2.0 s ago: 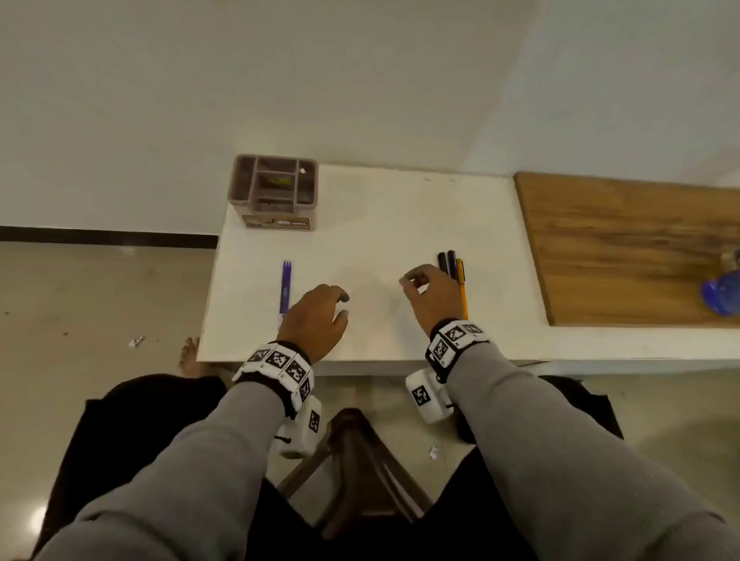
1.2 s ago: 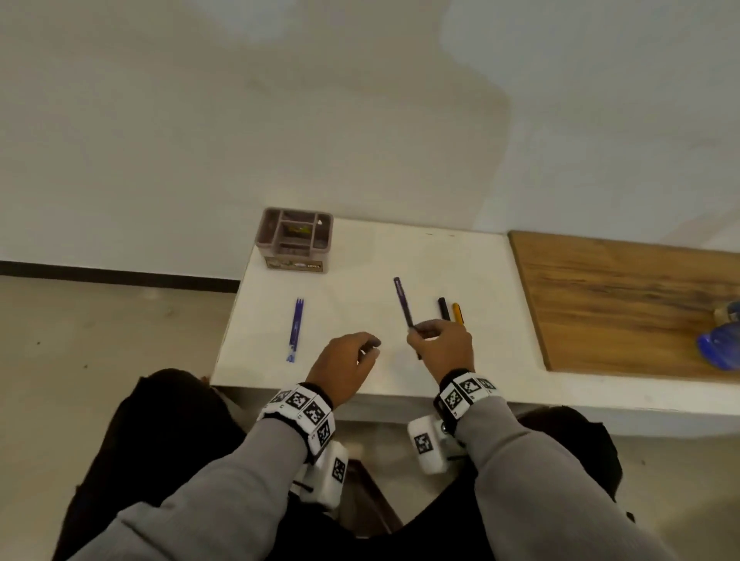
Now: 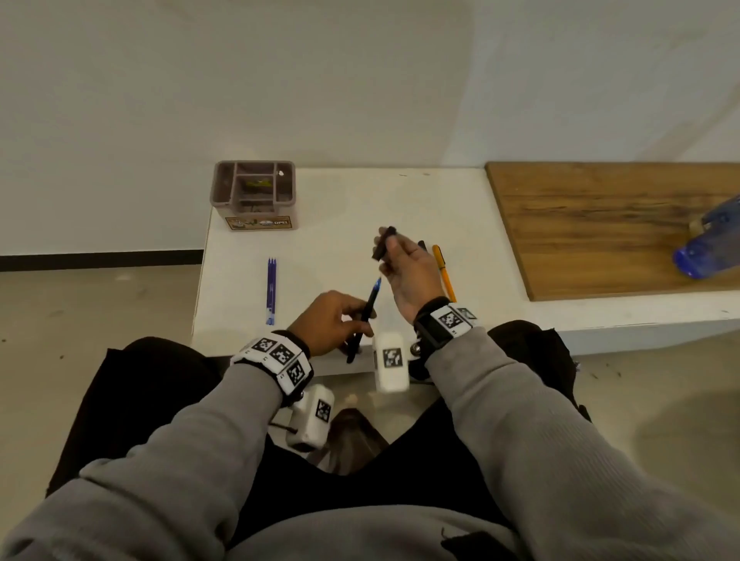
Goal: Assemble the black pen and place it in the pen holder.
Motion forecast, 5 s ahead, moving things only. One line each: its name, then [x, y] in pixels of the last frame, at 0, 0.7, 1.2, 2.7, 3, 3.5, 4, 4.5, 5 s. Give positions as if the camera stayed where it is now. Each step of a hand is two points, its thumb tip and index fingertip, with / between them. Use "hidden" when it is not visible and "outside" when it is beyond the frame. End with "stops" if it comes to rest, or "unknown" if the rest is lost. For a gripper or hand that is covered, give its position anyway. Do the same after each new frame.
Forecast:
black pen barrel: [362, 324] [349, 313] [344, 309] [357, 327] [363, 311] [358, 309] [354, 314] [350, 326] [344, 317]
black pen cap: [384, 243] [393, 264] [389, 273] hidden hidden hidden hidden [394, 274] [394, 274]
black pen grip with blue tip: [375, 290] [355, 277] [347, 274] [366, 294] [371, 273] [362, 272] [363, 270] [383, 243] [406, 284]
thin grey pen refill: hidden hidden hidden hidden hidden hidden hidden [367, 279] [354, 268]
left hand: [367, 325]/[374, 314] [354, 314]/[358, 299] [351, 309]/[348, 294] [363, 315]/[367, 314] [366, 303]/[370, 301] [362, 305]/[367, 295] [358, 307]/[361, 285] [353, 316]/[362, 303] [351, 307]/[354, 287]
right hand: [387, 243]/[379, 235] [392, 256]/[398, 250] [383, 264]/[394, 261] [363, 273]/[362, 271] [367, 266]/[369, 254] [354, 271]/[352, 266] [365, 265]/[357, 254] [389, 238]/[387, 230] [397, 271]/[406, 266]

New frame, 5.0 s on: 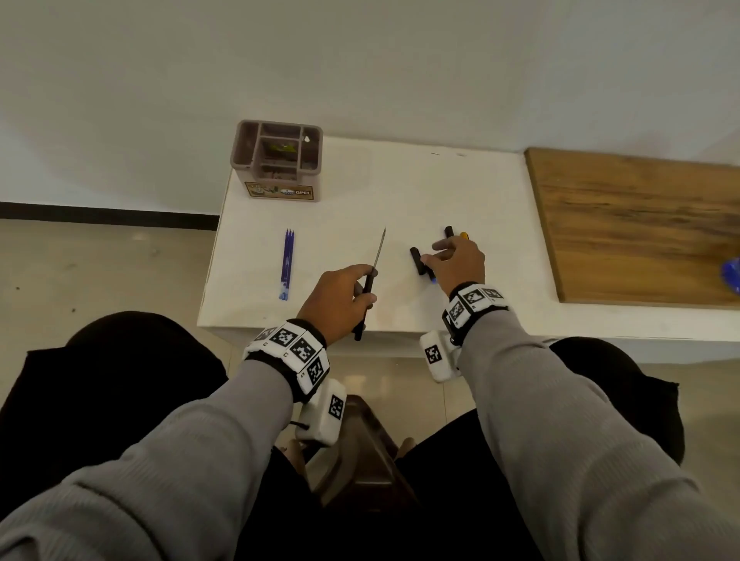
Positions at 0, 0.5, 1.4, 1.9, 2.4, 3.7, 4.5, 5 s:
black pen barrel: [364, 301] [367, 295] [286, 287] [280, 287] [285, 278] [348, 292] [349, 279] [347, 279]
thin grey pen refill: [379, 249] [392, 229] [417, 212] stops
blue pen refill: [289, 264] [289, 264] [289, 264] [289, 264] [294, 248] [392, 239] [384, 244] [361, 247]
left hand: [372, 291]/[377, 270] [375, 287]/[372, 253] [293, 272]/[288, 266] [282, 284]/[284, 276] [286, 280]/[291, 276] [353, 281]/[361, 272] [352, 283]/[361, 276] [354, 275]/[358, 264]
right hand: [422, 256]/[432, 253] [389, 224]/[390, 229] [311, 242]/[322, 251] [283, 264]/[301, 263] [295, 264]/[311, 258] [391, 243]/[389, 243] [382, 250]/[380, 250] [416, 231]/[412, 229]

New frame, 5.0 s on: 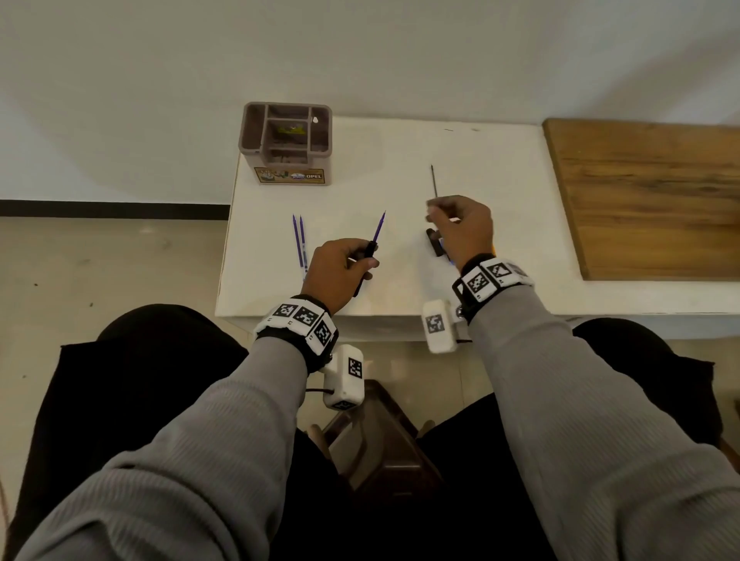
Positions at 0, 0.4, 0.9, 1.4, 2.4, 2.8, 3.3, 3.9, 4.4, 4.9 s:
black pen barrel: [364, 264] [366, 268] [366, 273] [364, 276] [364, 279] [364, 279] [364, 277] [366, 277] stops
black pen grip with blue tip: [443, 250] [443, 250] [443, 250] [442, 254] [390, 219] [395, 216] [377, 239] [378, 234] [378, 231] [381, 237]
left hand: [371, 259]/[374, 248] [372, 260]/[377, 241] [372, 266]/[377, 246] [370, 270]/[375, 249] [369, 275]/[376, 253] [368, 273]/[373, 247] [370, 270]/[372, 256] stops
right hand: [433, 211]/[429, 209] [431, 239]/[437, 240] [440, 225]/[442, 228] [438, 252]/[446, 244] [392, 217]/[393, 203] [398, 213]/[399, 200] [378, 239]/[371, 228] [373, 234]/[368, 217] [378, 232]/[371, 216] [377, 231]/[373, 209]

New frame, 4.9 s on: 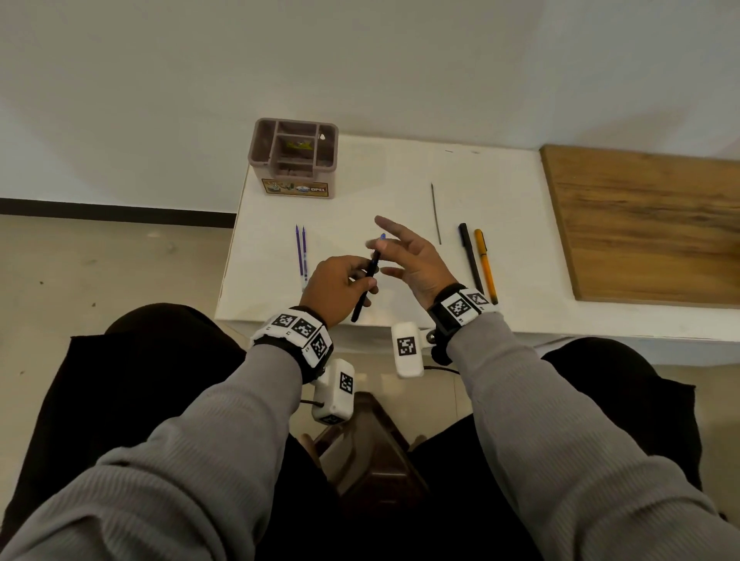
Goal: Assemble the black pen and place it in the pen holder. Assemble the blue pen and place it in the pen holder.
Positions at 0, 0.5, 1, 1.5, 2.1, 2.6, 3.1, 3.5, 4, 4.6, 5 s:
black pen barrel: [367, 285] [366, 285] [366, 287] [366, 287] [363, 288] [363, 285] [358, 265] [321, 131] [265, 128] stops
black pen cap: hidden hidden hidden [417, 260] [411, 224] [393, 227] [379, 224] [346, 97] [266, 99] [264, 115] [264, 115]
left hand: [371, 278]/[377, 270] [370, 278]/[376, 270] [370, 279]/[378, 270] [370, 281]/[373, 267] [368, 282]/[374, 260] [367, 281]/[372, 258] [360, 257]/[350, 218] [327, 245]/[324, 234] [338, 273]/[345, 270] [344, 273]/[353, 269] [369, 288]/[378, 289]
right hand: [375, 243]/[373, 223] [380, 244]/[375, 228] [386, 244]/[383, 238] [409, 254]/[420, 249] [409, 227]/[419, 215] [392, 231]/[397, 215] [376, 233]/[385, 217] [339, 112]/[356, 87] [260, 110]/[261, 85] [422, 208]/[418, 202] [459, 279]/[471, 279]

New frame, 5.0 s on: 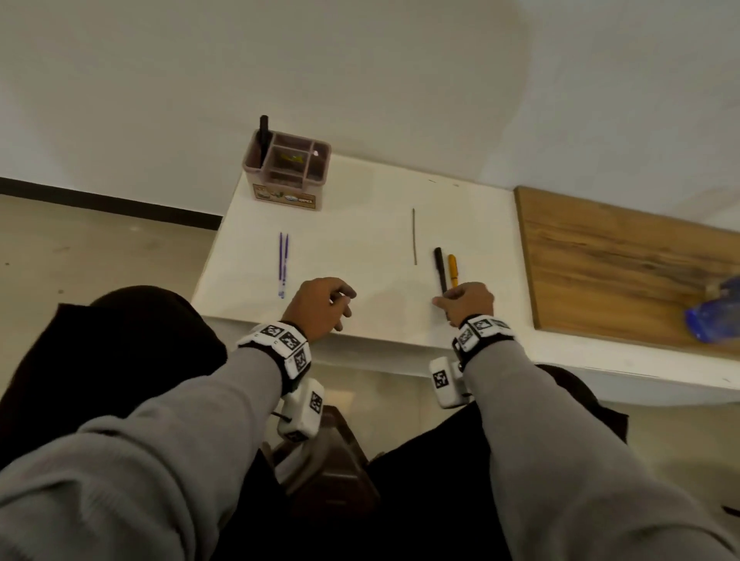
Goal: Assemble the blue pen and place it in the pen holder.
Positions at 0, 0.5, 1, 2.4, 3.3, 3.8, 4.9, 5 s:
dark pen barrel: [442, 273] [449, 281] [369, 253] [346, 292] stops
dark pen cap: [438, 258] [444, 261] [362, 223] [361, 255] [436, 296] stops
left hand: [344, 297]/[353, 299] [331, 302]/[342, 304] [345, 272]/[349, 284] [349, 301]/[352, 298] [358, 309]/[361, 297] [361, 304]/[361, 284] [352, 300]/[357, 285] [352, 301]/[356, 286]
right hand: [431, 298]/[442, 300] [440, 304]/[447, 303] [364, 276]/[369, 279] [367, 262]/[360, 245] [425, 294]/[440, 290] [361, 255]/[365, 264] [359, 256]/[363, 249] [357, 257]/[364, 249]

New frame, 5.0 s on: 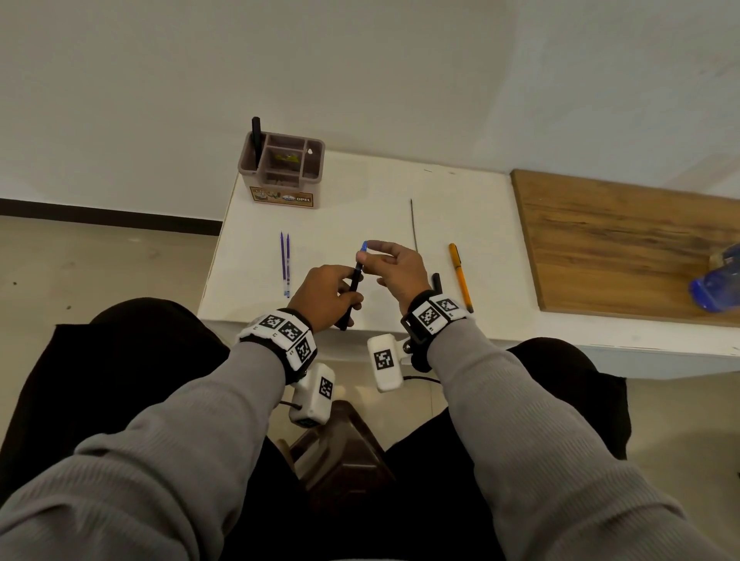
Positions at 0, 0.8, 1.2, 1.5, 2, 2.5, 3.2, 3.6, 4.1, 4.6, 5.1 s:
dark pen barrel: [353, 291] [352, 297] [354, 303] [352, 309] [350, 306] [351, 303] [341, 302] [330, 290] [272, 269] [274, 282] [312, 296]
blue pen refill: [288, 264] [288, 264] [288, 264] [288, 264] [288, 264] [288, 264] [288, 264] [288, 264] [288, 264] [298, 261] [371, 263]
black pen grip with blue tip: [362, 257] [364, 261] [371, 259] [419, 237] [422, 277] [415, 282] [406, 288] [406, 288] [406, 288] [406, 288] hidden
white refill with blue tip: hidden hidden hidden [367, 269] [364, 267] [363, 267] [432, 216] [427, 221] [420, 227] stops
left hand: [357, 295]/[360, 280] [359, 300]/[360, 270] [359, 303]/[364, 275] [357, 306]/[364, 283] [356, 305]/[360, 277] [357, 301]/[360, 265] [350, 298]/[348, 280] [337, 282]/[336, 267] [275, 258]/[273, 251] [278, 270]/[278, 266] [320, 287]/[318, 279]
right hand: [359, 252]/[365, 243] [365, 253]/[366, 246] [376, 251]/[375, 242] [419, 233]/[421, 229] [418, 277]/[433, 264] [364, 273]/[365, 283] [427, 212]/[432, 220] [396, 215]/[395, 217] [290, 265]/[303, 270] [290, 268]/[302, 267] [369, 281]/[380, 277]

